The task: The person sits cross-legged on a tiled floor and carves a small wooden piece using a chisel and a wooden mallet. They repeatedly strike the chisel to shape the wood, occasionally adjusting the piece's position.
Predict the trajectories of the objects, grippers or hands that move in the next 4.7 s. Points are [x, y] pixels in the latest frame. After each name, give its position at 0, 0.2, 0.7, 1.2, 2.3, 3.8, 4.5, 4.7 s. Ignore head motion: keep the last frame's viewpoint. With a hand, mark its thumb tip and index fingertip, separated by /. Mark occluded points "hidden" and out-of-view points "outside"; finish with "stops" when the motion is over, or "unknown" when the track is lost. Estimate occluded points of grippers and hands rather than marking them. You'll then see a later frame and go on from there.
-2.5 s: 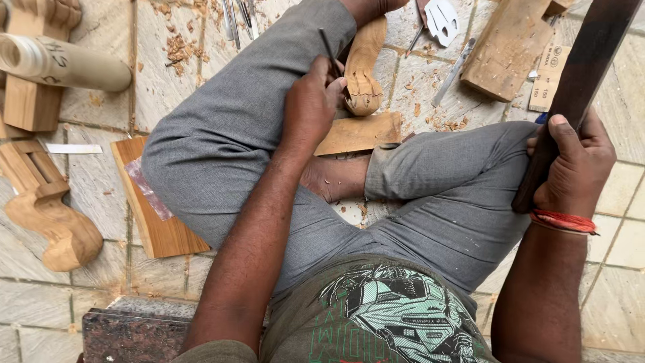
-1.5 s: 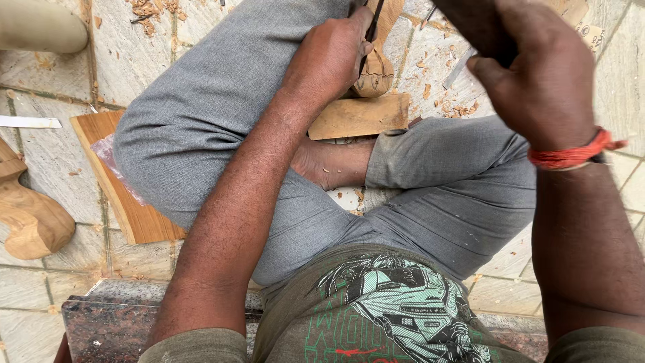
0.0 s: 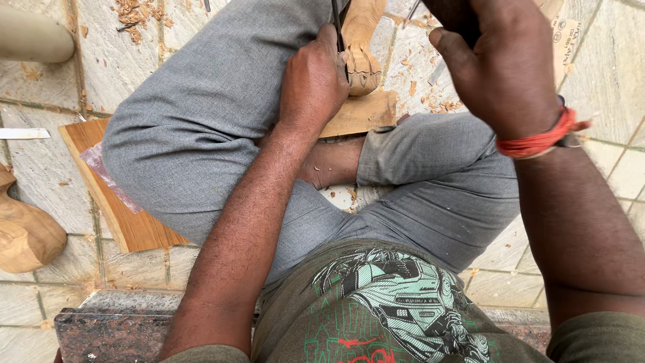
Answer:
dark wooden mallet: [448, 12] [417, 15] [411, 26] [413, 14] [442, 27] [473, 27] [457, 21] [473, 23]
thin metal chisel: [339, 32] [338, 40] [343, 48] [330, 41] [333, 38] [346, 37] [345, 37] [344, 42]
left hand: [332, 61]/[331, 43] [333, 62]/[329, 43] [336, 65]/[331, 46] [342, 66]/[326, 50] [341, 44]/[330, 32] [347, 45]/[339, 24] [344, 53]/[334, 27] [345, 53]/[332, 24]
right hand: [436, 46]/outside [441, 52]/outside [449, 56]/outside [439, 57]/outside [442, 76]/[470, 10] [453, 53]/[466, 20] [458, 42]/[473, 28] [452, 45]/[466, 32]

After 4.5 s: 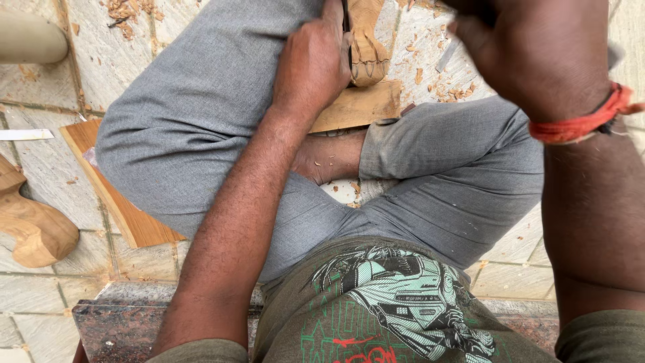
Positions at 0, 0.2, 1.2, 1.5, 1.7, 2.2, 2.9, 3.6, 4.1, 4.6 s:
dark wooden mallet: [469, 6] [488, 8] [413, 13] [406, 14] [419, 8] [418, 10] [514, 42] [513, 71] [489, 63] [514, 53]
thin metal chisel: [347, 22] [346, 29] [338, 29] [337, 34] [333, 31] [323, 51] [354, 19] [410, 30] [407, 26] [382, 22]
left hand: [346, 40]/[335, 12] [347, 41]/[332, 9] [343, 44]/[328, 24] [340, 45]/[325, 27] [341, 48]/[328, 33] [331, 56]/[330, 50] [358, 23]/[355, 2] [395, 45]/[406, 37] [393, 36]/[396, 33] [374, 34]/[372, 14]
right hand: [470, 30]/[488, 13] [463, 34]/[479, 19] [453, 43]/[454, 7] [451, 44]/[438, 2] [448, 43]/[432, 5] [455, 54]/outside [484, 85]/[504, 54] [473, 121]/[502, 89] [466, 130]/[525, 65] [467, 98]/[534, 38]

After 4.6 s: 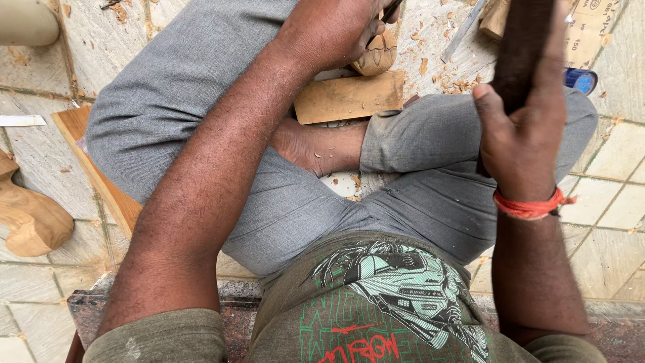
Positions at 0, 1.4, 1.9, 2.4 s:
dark wooden mallet: [524, 45] [462, 16] [402, 18] [346, 21]
thin metal chisel: [389, 12] [337, 32] [316, 53] [317, 52]
left hand: [380, 24]/[379, 3] [341, 31]/[330, 21] [334, 49]/[324, 48] [342, 49]/[335, 63]
right hand: [473, 92]/[546, 29] [473, 60]/[494, 13] [462, 61]/[473, 16] [415, 27]/[368, 5]

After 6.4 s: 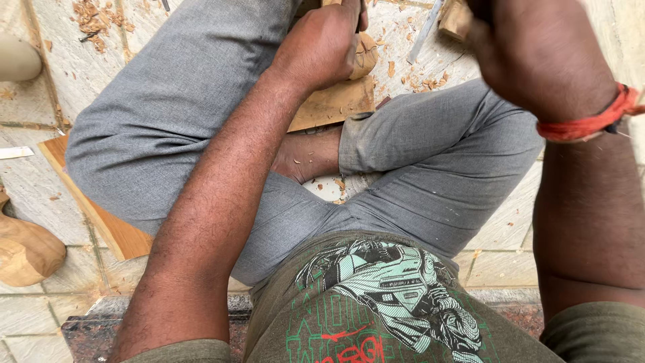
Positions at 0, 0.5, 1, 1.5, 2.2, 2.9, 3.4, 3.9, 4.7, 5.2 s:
dark wooden mallet: hidden [482, 22] [446, 29] [568, 55] [549, 65] [549, 65] [545, 67] [521, 46] [487, 13] [497, 11]
thin metal chisel: [360, 15] [360, 17] [362, 24] [315, 26] [297, 28] [314, 49] [360, 27] [362, 29] [357, 16] [344, 22]
left hand: [344, 41]/[354, 21] [348, 50]/[352, 16] [355, 53]/[352, 37] [331, 42]/[321, 26] [317, 39]/[307, 26] [331, 51]/[319, 36] [363, 26]/[357, 18] [364, 25]/[358, 18] [355, 32]/[350, 16] [348, 35]/[339, 8]

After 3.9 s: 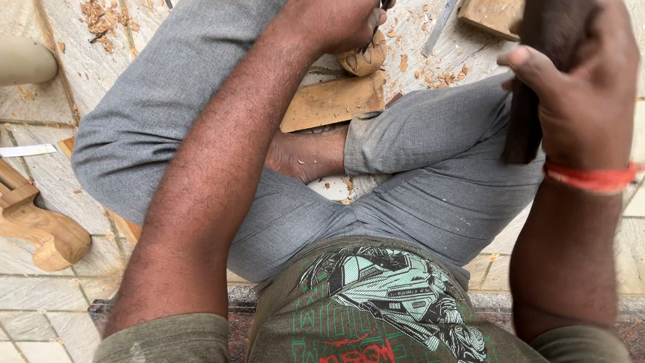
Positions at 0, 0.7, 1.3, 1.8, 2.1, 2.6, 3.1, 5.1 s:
dark wooden mallet: [549, 40] [511, 2] [521, 2] [443, 4] [421, 4] outside [394, 3] hidden
thin metal chisel: [377, 20] [370, 6] [356, 14] [350, 17] [349, 20] [339, 23] [339, 29] [343, 19]
left hand: [379, 16]/[373, 9] [368, 23]/[363, 7] [360, 27]/outside [354, 34]/[341, 9] [353, 34]/[340, 13] [348, 35]/[335, 26] [349, 39]/[330, 21] [349, 30]/[334, 10]
right hand: [506, 61]/[542, 25] [495, 12]/outside [465, 26]/[479, 9] [469, 20]/[486, 3] [454, 14]/outside [451, 25]/outside [453, 39]/outside unknown

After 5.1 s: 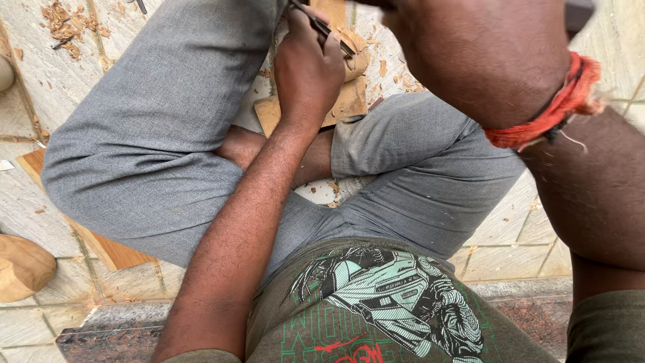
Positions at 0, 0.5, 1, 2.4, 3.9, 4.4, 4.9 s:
dark wooden mallet: hidden hidden hidden [503, 41] [458, 48] [435, 21] [423, 19]
thin metal chisel: [322, 28] [348, 23] [359, 24] [384, 12] [309, 27] [330, 29] [340, 31]
left hand: [329, 39]/[313, 20] [339, 34]/[340, 14] [358, 34]/[354, 21] [355, 46]/[371, 15] [327, 41]/[313, 23] [339, 40]/[320, 14] [334, 50]/[327, 26]

